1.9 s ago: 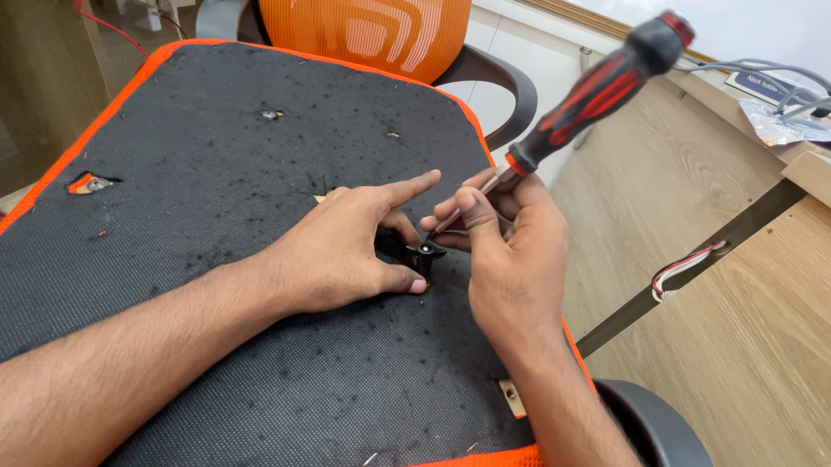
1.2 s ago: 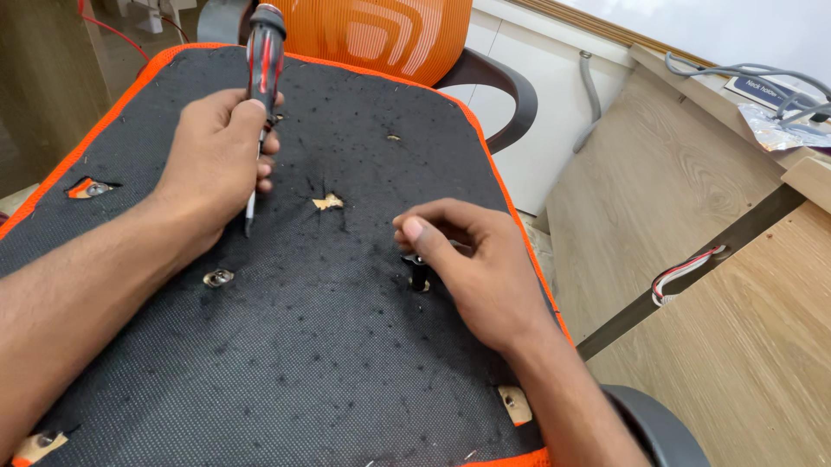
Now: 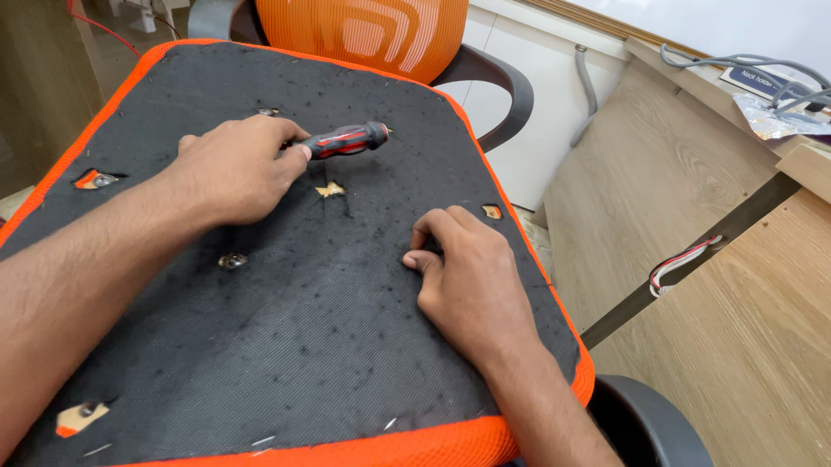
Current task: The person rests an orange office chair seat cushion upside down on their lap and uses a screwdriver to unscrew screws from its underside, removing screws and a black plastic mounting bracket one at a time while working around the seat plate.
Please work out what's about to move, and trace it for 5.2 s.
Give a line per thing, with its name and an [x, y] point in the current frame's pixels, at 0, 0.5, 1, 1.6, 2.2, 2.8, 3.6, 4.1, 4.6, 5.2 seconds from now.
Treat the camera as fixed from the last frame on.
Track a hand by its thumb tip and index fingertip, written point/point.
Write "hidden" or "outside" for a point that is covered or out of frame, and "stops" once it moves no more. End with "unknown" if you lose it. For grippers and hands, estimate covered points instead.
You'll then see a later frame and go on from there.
red and black screwdriver: [312, 148] [224, 150] [149, 121] [181, 81] [217, 107] [204, 125] [166, 130] [262, 152] [268, 157] [280, 182]
orange seat cushion with black underside: [299, 240] [351, 236] [327, 244] [326, 225] [328, 231] [316, 253] [322, 247] [315, 252] [324, 251] [324, 251]
black plastic bracket with screw: [430, 244] [482, 219] [471, 225] [463, 231] [469, 242] [451, 241] [459, 243] [455, 246] [452, 242] [459, 246]
left hand: [304, 152]/[304, 143] [215, 169]/[199, 156] [130, 126]/[163, 168] [163, 83]/[186, 126] [204, 115]/[191, 133] [199, 139]/[187, 147] [162, 153]/[112, 148] [242, 164]/[213, 160] [262, 169]/[249, 158] [269, 189]/[266, 173]
right hand: [413, 256]/[425, 247] [459, 230]/[472, 222] [449, 236]/[460, 227] [443, 237]/[454, 239] [445, 251]/[458, 252] [431, 249]/[441, 250] [434, 251]/[442, 253] [436, 259]/[442, 252] [429, 259]/[461, 238] [441, 274]/[463, 241]

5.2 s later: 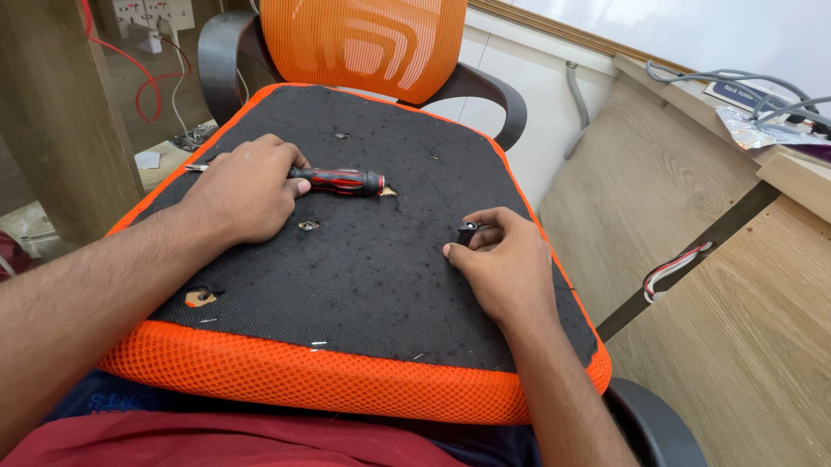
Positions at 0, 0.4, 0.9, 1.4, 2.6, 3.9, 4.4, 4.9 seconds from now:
red and black screwdriver: [312, 179] [311, 179] [311, 170] [306, 106] [535, 171] [544, 156] [504, 170] [498, 178]
black plastic bracket with screw: [467, 232] [469, 235] [510, 209] [372, 209] [343, 196] stops
left hand: [303, 184]/[299, 171] [304, 185]/[299, 172] [305, 177]/[297, 166] [297, 126]/[291, 111] [337, 199]/[351, 195] stops
right hand: [452, 255]/[471, 229] [456, 255]/[472, 232] [499, 216]/[505, 215] [393, 211]/[397, 203] [516, 162]/[516, 164] [495, 210]/[494, 203] [460, 227]/[477, 217] [468, 231]/[484, 208]

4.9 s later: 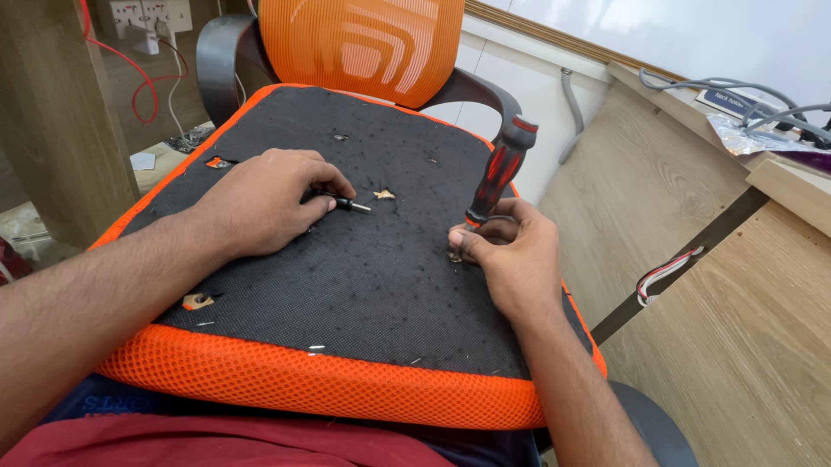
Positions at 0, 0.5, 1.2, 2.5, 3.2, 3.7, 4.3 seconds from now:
right hand: [463, 236]/[479, 213] [451, 242]/[472, 218] [451, 249]/[463, 214] [482, 219]/[476, 183] [485, 191]/[499, 173] [480, 193]/[494, 179] [483, 200]/[483, 189]

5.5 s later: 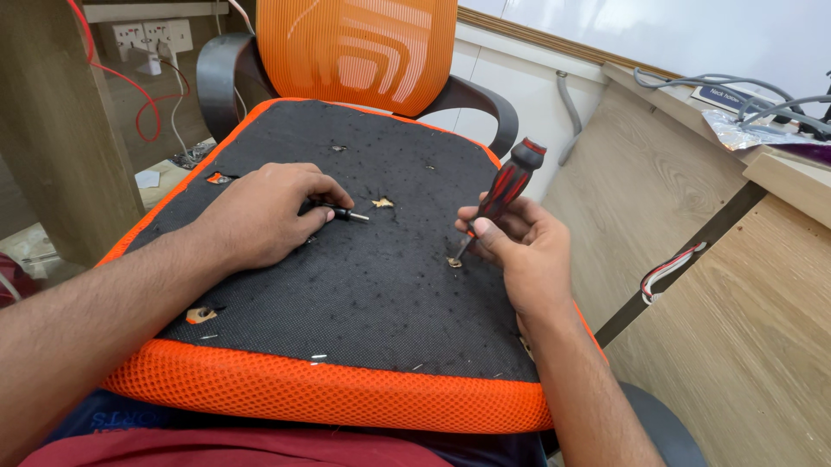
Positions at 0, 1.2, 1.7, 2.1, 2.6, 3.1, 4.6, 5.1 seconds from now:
black plastic bracket with screw: [338, 213] [336, 213] [337, 213] [337, 213] [338, 213] [338, 211] [337, 212] [303, 157]
left hand: [332, 215]/[342, 208] [335, 215]/[342, 208] [335, 216]/[342, 207] [335, 216]/[342, 208] [335, 215]/[342, 208] [331, 214]/[342, 207] [334, 215]/[341, 207] [293, 165]/[303, 148]
right hand: [478, 219]/[483, 195] [469, 228]/[481, 207] [477, 225]/[477, 200] [464, 229]/[471, 203] [468, 230]/[479, 209] [470, 224]/[489, 194] [467, 227]/[481, 212] [467, 229]/[471, 209]

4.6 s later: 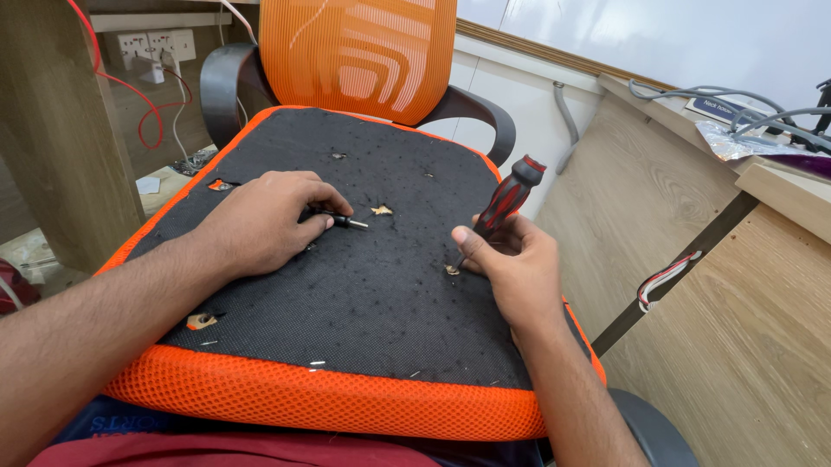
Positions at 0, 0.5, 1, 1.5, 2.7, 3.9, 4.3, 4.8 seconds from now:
red and black screwdriver: [499, 211] [497, 212] [557, 180] [315, 202] [247, 165] [244, 163] [248, 163] [241, 165]
black plastic bracket with screw: [338, 221] [304, 167] [296, 181] stops
left hand: [334, 224]/[341, 216] [294, 175]/[304, 158] [284, 184]/[300, 173] stops
right hand: [465, 235]/[478, 220] [465, 236]/[469, 217] [513, 189]/[528, 176] [282, 222]/[293, 185] [211, 265]/[222, 248] [215, 258]/[210, 240] [218, 249]/[207, 236] [222, 247]/[203, 230]

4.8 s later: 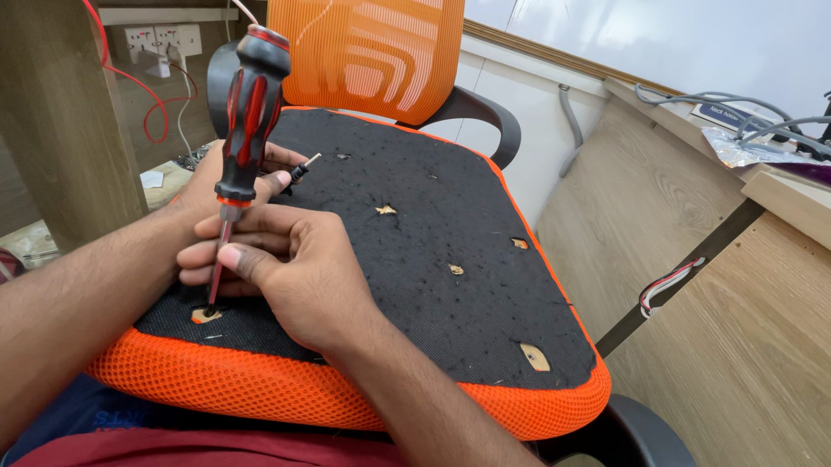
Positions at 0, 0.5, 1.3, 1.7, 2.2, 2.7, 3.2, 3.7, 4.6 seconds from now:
red and black screwdriver: [241, 161] [239, 162] [249, 162] [246, 148] [249, 160] [156, 151] [186, 147] [180, 159] [196, 144]
black plastic bracket with screw: [297, 173] [296, 171] [300, 172] [304, 178] [281, 172] [222, 162] [155, 150] [152, 147] [243, 149]
left hand: [285, 177]/[300, 168] [285, 176]/[300, 166] [285, 178]/[301, 169] [281, 167]/[303, 174] [258, 176]/[268, 182] [219, 191]/[203, 185] [181, 216]/[138, 177] [188, 204]/[133, 177] [250, 150]/[252, 146]
right hand: [221, 245]/[203, 227] [210, 258]/[213, 237] [217, 251]/[214, 233] [220, 238]/[215, 225] [220, 242]/[212, 227] [155, 253]/[137, 237] [173, 251]/[158, 232] [173, 252]/[159, 235] [161, 228]/[155, 216]

